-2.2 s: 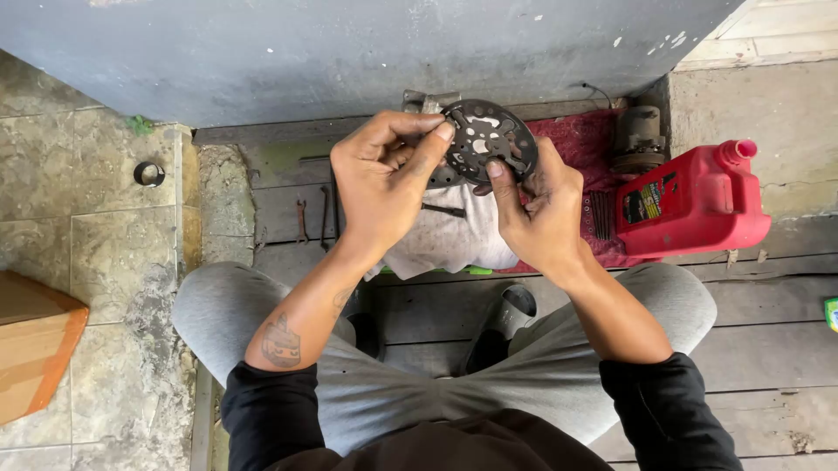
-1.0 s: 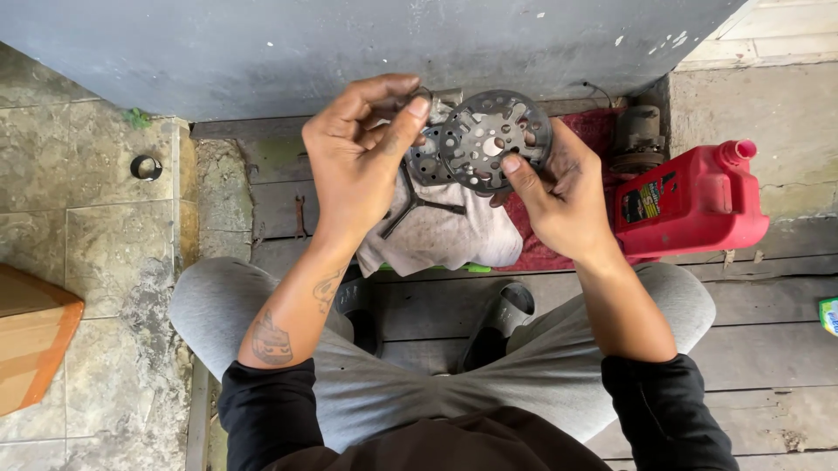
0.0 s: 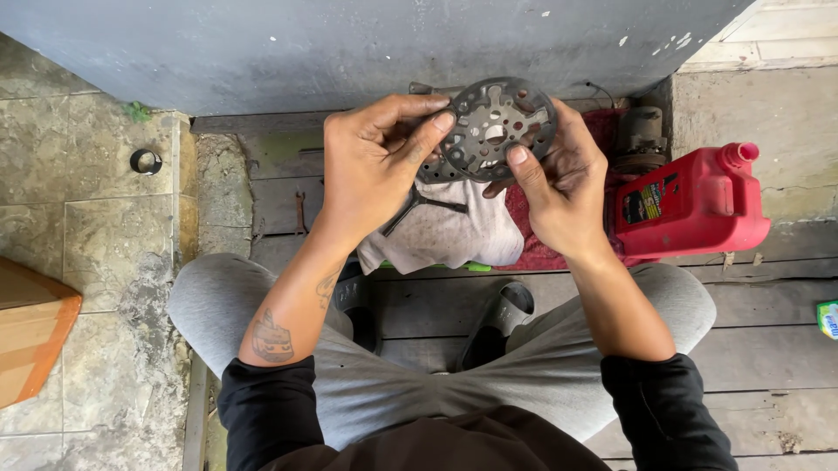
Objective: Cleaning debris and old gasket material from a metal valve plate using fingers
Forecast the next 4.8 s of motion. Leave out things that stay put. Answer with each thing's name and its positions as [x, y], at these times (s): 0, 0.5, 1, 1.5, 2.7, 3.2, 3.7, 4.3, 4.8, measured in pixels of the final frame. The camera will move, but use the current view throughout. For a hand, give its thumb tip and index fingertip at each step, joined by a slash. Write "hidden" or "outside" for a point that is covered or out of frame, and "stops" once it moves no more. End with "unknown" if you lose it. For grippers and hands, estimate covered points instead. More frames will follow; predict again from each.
round perforated metal valve plate: [499, 128] [499, 146] [493, 153] [486, 156] [494, 136] [493, 146] [494, 153] [470, 146] [478, 162]
left hand: [449, 127]/[449, 103] [451, 140]/[456, 121] [450, 126]/[444, 123] [461, 136]/[451, 131] [447, 131]/[432, 128] [450, 131]/[436, 128] [453, 140]/[438, 134] [441, 119]/[426, 107] [455, 138]/[448, 127]
right hand: [508, 151]/[524, 97] [521, 152]/[528, 107] [505, 155]/[508, 96] [499, 166]/[506, 115] [513, 145]/[519, 102] [508, 155]/[513, 113] [508, 158]/[510, 116] [477, 155]/[480, 137] [493, 173]/[493, 158]

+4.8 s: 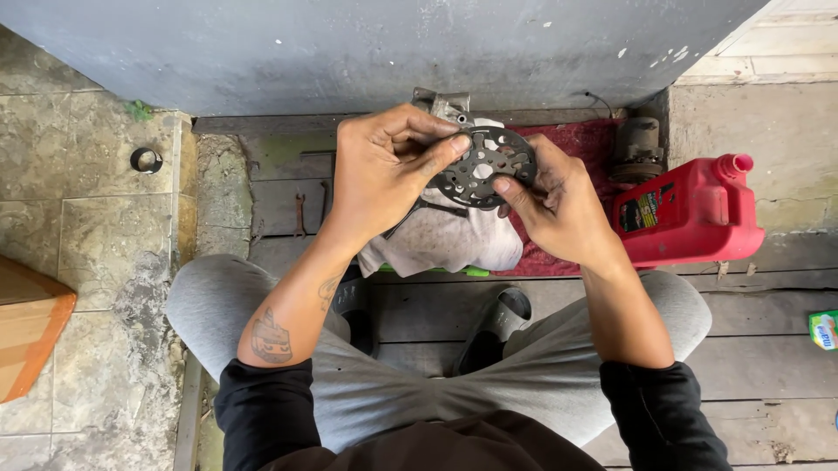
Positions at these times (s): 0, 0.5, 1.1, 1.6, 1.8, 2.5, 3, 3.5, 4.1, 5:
round perforated metal valve plate: [483, 166] [485, 160] [494, 155] [491, 159] [494, 158] [485, 163] [493, 163] [486, 169] [496, 159] [508, 141]
left hand: [462, 143]/[455, 131] [453, 129]/[449, 120] [466, 140]/[462, 124] [468, 143]/[467, 131] [477, 144]/[476, 136] [477, 144]/[479, 140] [478, 151]/[480, 137] [468, 157]/[469, 149] [458, 132]/[466, 104] [441, 126]/[442, 118]
right hand: [497, 178]/[497, 163] [499, 167]/[499, 144] [501, 178]/[510, 138] [499, 182]/[510, 144] [503, 170]/[511, 141] [495, 175]/[500, 151] [502, 183]/[509, 144] [500, 193]/[500, 153] [509, 175]/[511, 142] [518, 156]/[522, 126]

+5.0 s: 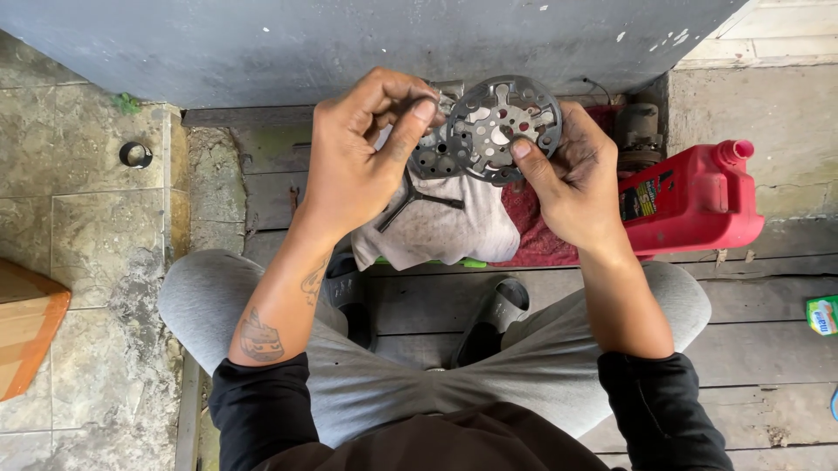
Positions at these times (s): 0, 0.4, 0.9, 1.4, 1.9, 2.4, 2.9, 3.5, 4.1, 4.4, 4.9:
round perforated metal valve plate: [504, 130] [503, 125] [504, 118] [488, 125] [496, 114] [487, 121] [494, 122] [506, 121] [506, 131] stops
left hand: [432, 115]/[433, 105] [463, 138]/[465, 120] [449, 119]/[448, 98] [486, 152]/[485, 138] [475, 129]/[482, 110] [481, 153]/[464, 112] [470, 134]/[472, 110] [477, 146]/[477, 113] [467, 142]/[476, 122] [468, 145]/[474, 122] [472, 151]/[478, 130]
right hand: [514, 145]/[519, 113] [512, 144]/[517, 109] [531, 128]/[518, 111] [526, 131]/[504, 112] [532, 128]/[510, 109] [496, 154]/[502, 115] [501, 154]/[509, 102] [518, 133]/[544, 71] [514, 139]/[546, 90] [519, 138]/[545, 91] [524, 134]/[547, 89]

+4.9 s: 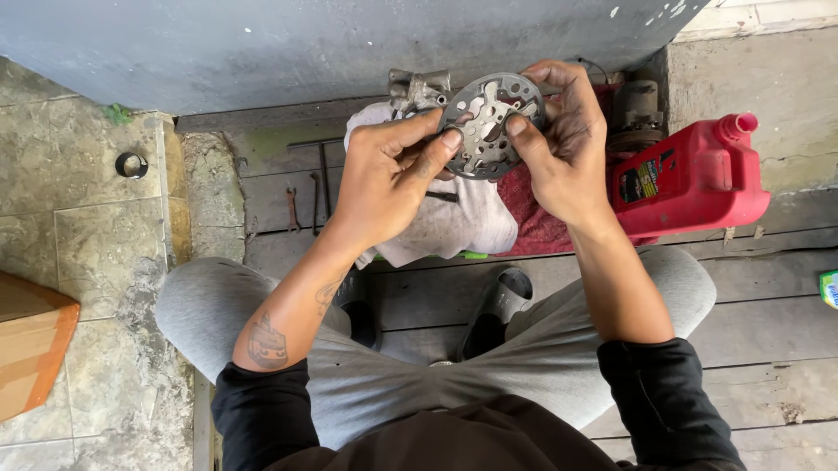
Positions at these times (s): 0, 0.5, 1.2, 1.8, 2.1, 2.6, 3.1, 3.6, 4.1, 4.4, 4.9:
round perforated metal valve plate: [492, 126] [490, 126] [500, 135] [490, 132] [486, 129] [476, 109] [484, 118] [491, 131] [480, 120] [455, 86] [447, 75]
left hand: [454, 145]/[460, 123] [452, 148]/[458, 124] [467, 159]/[474, 136] [455, 147]/[456, 126] [450, 143]/[456, 114] [442, 132]/[443, 97] [453, 142]/[460, 115] [455, 148]/[463, 120] [444, 135]/[448, 103] [416, 112]/[414, 76] [410, 108]/[404, 70]
right hand: [510, 124]/[529, 76] [510, 130]/[523, 75] [504, 118]/[533, 93] [506, 134]/[516, 84] [518, 128]/[539, 64] [504, 109]/[504, 93] [495, 122]/[529, 105] [513, 119]/[519, 93] [517, 126]/[527, 74] [543, 89]/[534, 80] [479, 142]/[475, 102]

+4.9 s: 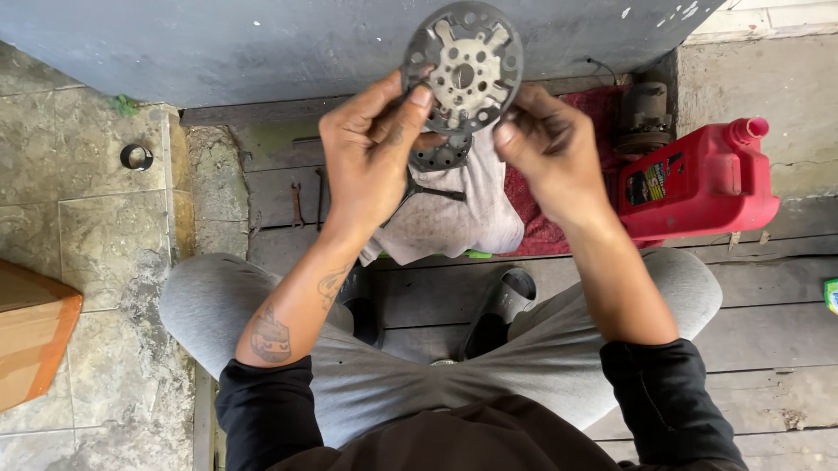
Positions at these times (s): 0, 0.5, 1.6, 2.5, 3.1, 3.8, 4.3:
round perforated metal valve plate: [462, 71] [487, 92] [491, 109] [486, 119] [443, 82] [417, 82] [415, 81]
small dark piece: hidden hidden hidden hidden [528, 95] [497, 111] [436, 207]
left hand: [425, 103]/[419, 64] [447, 117]/[447, 91] [455, 133]/[459, 109] [453, 134]/[457, 113] [408, 100]/[410, 75] [386, 103]/[386, 81] [384, 106]/[379, 76]
right hand: [492, 138]/[488, 98] [484, 123]/[476, 136] [505, 111]/[514, 85] [526, 96]/[517, 80] [542, 93]/[530, 72] [505, 123]/[508, 108] [440, 214]/[438, 207]

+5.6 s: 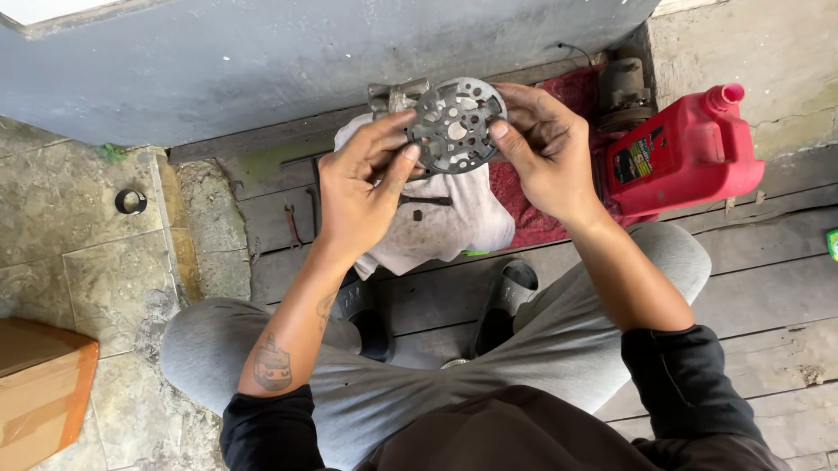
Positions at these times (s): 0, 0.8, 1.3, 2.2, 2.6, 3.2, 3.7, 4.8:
round perforated metal valve plate: [456, 126] [458, 156] [455, 168] [443, 126] [417, 123] [388, 104] [386, 103] [449, 143]
small dark piece: [418, 215] [418, 215] [418, 215] [418, 215] [418, 215] [427, 191] [438, 164] [469, 124]
left hand: [419, 157]/[409, 111] [421, 152]/[430, 155] [430, 156]/[434, 164] [411, 154]/[413, 138] [395, 143]/[390, 128] [368, 135]/[360, 117] [369, 134]/[362, 109] [432, 173]/[426, 146]
right hand: [493, 129]/[491, 90] [472, 141]/[471, 116] [487, 131]/[477, 144] [487, 137]/[491, 103] [484, 124]/[462, 120] [427, 220]/[410, 210] [452, 163]/[448, 151] [462, 144]/[485, 124]

